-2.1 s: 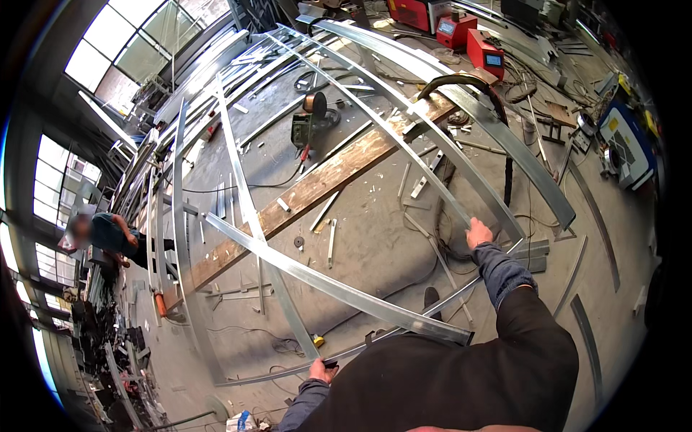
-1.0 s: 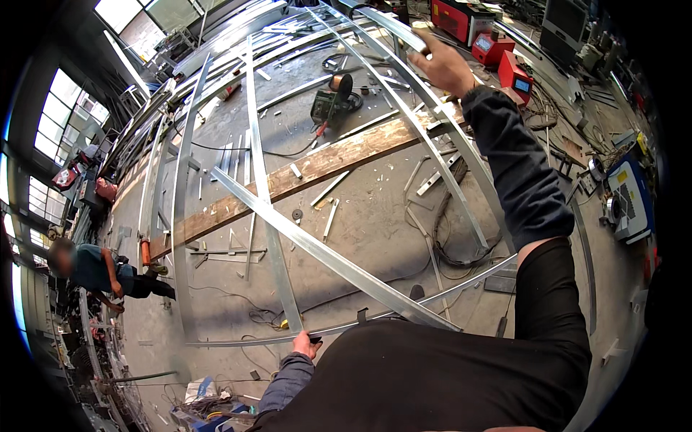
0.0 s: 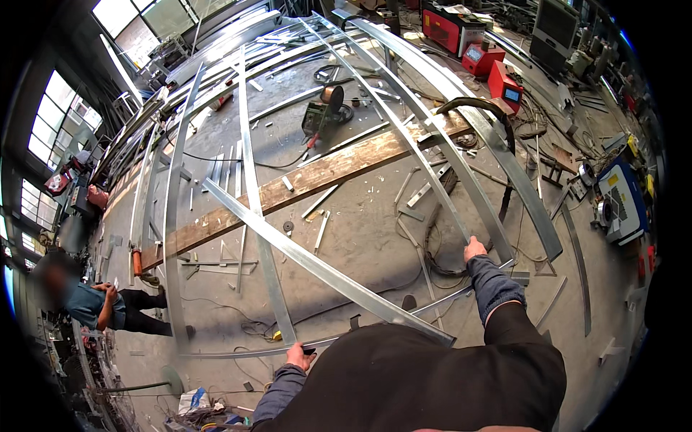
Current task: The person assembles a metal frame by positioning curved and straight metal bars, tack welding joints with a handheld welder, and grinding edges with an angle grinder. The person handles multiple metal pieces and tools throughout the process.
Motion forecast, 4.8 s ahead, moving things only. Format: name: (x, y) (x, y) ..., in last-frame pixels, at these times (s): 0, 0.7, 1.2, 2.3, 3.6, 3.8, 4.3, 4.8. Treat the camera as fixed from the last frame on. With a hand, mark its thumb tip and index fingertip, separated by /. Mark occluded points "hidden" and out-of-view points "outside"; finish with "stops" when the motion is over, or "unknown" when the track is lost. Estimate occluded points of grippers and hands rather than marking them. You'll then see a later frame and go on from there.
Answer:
long narrow galvanized metal bar: (404, 132) (391, 120) (396, 120) (414, 143) (427, 135) (428, 136) (430, 138) (425, 129)
left hand: (301, 342)/(306, 342) (189, 315)/(172, 312) (312, 335)/(301, 321) (318, 344)/(316, 337) (316, 348)/(320, 341) stops
right hand: (467, 245)/(472, 242) (470, 242)/(473, 238) (470, 243)/(474, 238) (460, 243)/(464, 242) (478, 218)/(482, 214) (480, 219)/(483, 215) (482, 221)/(482, 214) (473, 216)/(478, 189)

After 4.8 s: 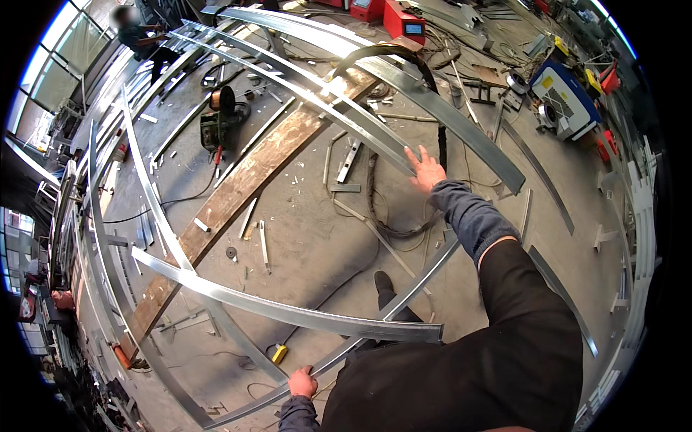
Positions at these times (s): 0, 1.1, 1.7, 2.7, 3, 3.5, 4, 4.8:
long narrow galvanized metal bar: (322, 105) (320, 89) (329, 92) (313, 83) (315, 85) (318, 83) stops

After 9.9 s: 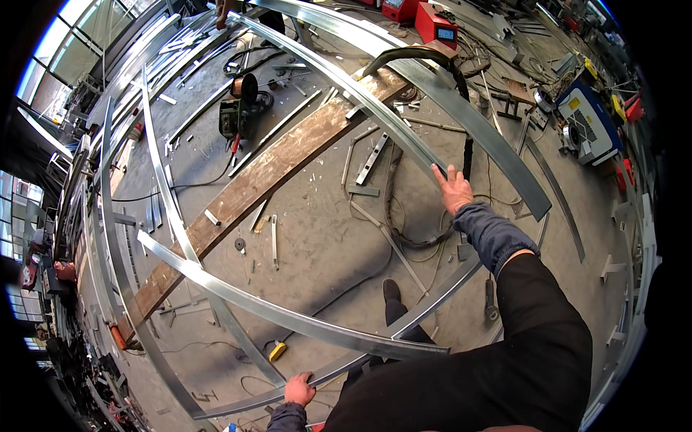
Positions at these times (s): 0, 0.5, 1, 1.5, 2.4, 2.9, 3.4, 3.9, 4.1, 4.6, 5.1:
long narrow galvanized metal bar: (351, 86) (351, 87) (360, 92) (400, 132) (422, 155) (417, 152) (384, 116) (359, 92) (359, 92) (365, 98) (385, 121)
right hand: (450, 187)/(434, 165) (450, 187)/(435, 165) (455, 192)/(441, 169) (454, 205)/(443, 173) (460, 208)/(450, 178) (458, 206)/(449, 179) (460, 207)/(449, 180) (460, 208)/(448, 180) (459, 208)/(447, 180) (456, 209)/(454, 180) (487, 331)/(498, 319)

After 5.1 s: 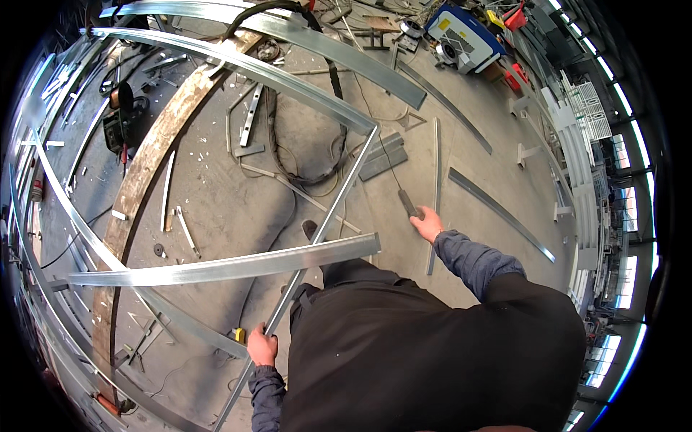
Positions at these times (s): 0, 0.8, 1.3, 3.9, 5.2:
long narrow galvanized metal bar: (238, 60) (238, 60) (235, 57) (212, 25) outside
handheld welding gun with black hose: (220, 48) (220, 48) (220, 48) outside (439, 61)
left hand: (269, 336)/(263, 324) (359, 204)/(343, 198) (365, 111)/(334, 131) (367, 127)/(341, 137) (467, 102)/(456, 89)
right hand: (410, 216)/(416, 203) (399, 147)/(395, 146) (406, 141)/(401, 138) outside (491, 105)/(478, 93)

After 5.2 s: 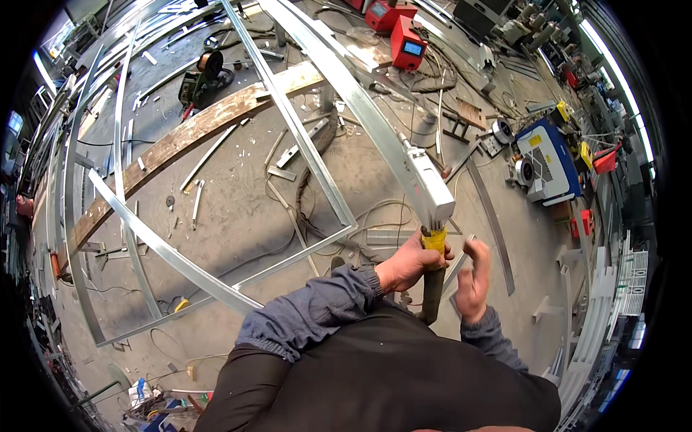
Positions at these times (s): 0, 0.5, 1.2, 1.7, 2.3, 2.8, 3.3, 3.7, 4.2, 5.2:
long narrow galvanized metal bar: (275, 91) (275, 91) (276, 104) (291, 101) (290, 99) (290, 99) (291, 100) (290, 100) (284, 97) (257, 81)
handheld welding gun with black hose: (428, 192) (414, 224) (340, 283) (328, 273) (326, 269) (324, 263) (324, 262) (324, 262) (326, 261) (371, 231)
left hand: (440, 255)/(445, 231) (384, 280)/(389, 266) (313, 166)/(328, 159) (315, 180)/(324, 169) (315, 179)/(323, 170) (315, 179)/(322, 169) (314, 178)/(323, 169) (314, 179)/(322, 170) (315, 180)/(324, 169) (328, 172)/(331, 171)
right hand: (463, 275)/(465, 251) (409, 245)/(394, 227) (337, 292)/(344, 275) (326, 276)/(337, 262) (323, 269)/(335, 261) (322, 264)/(333, 257) (323, 262)/(334, 255) (323, 263)/(334, 255) (323, 266)/(336, 255) (368, 251)/(374, 235)

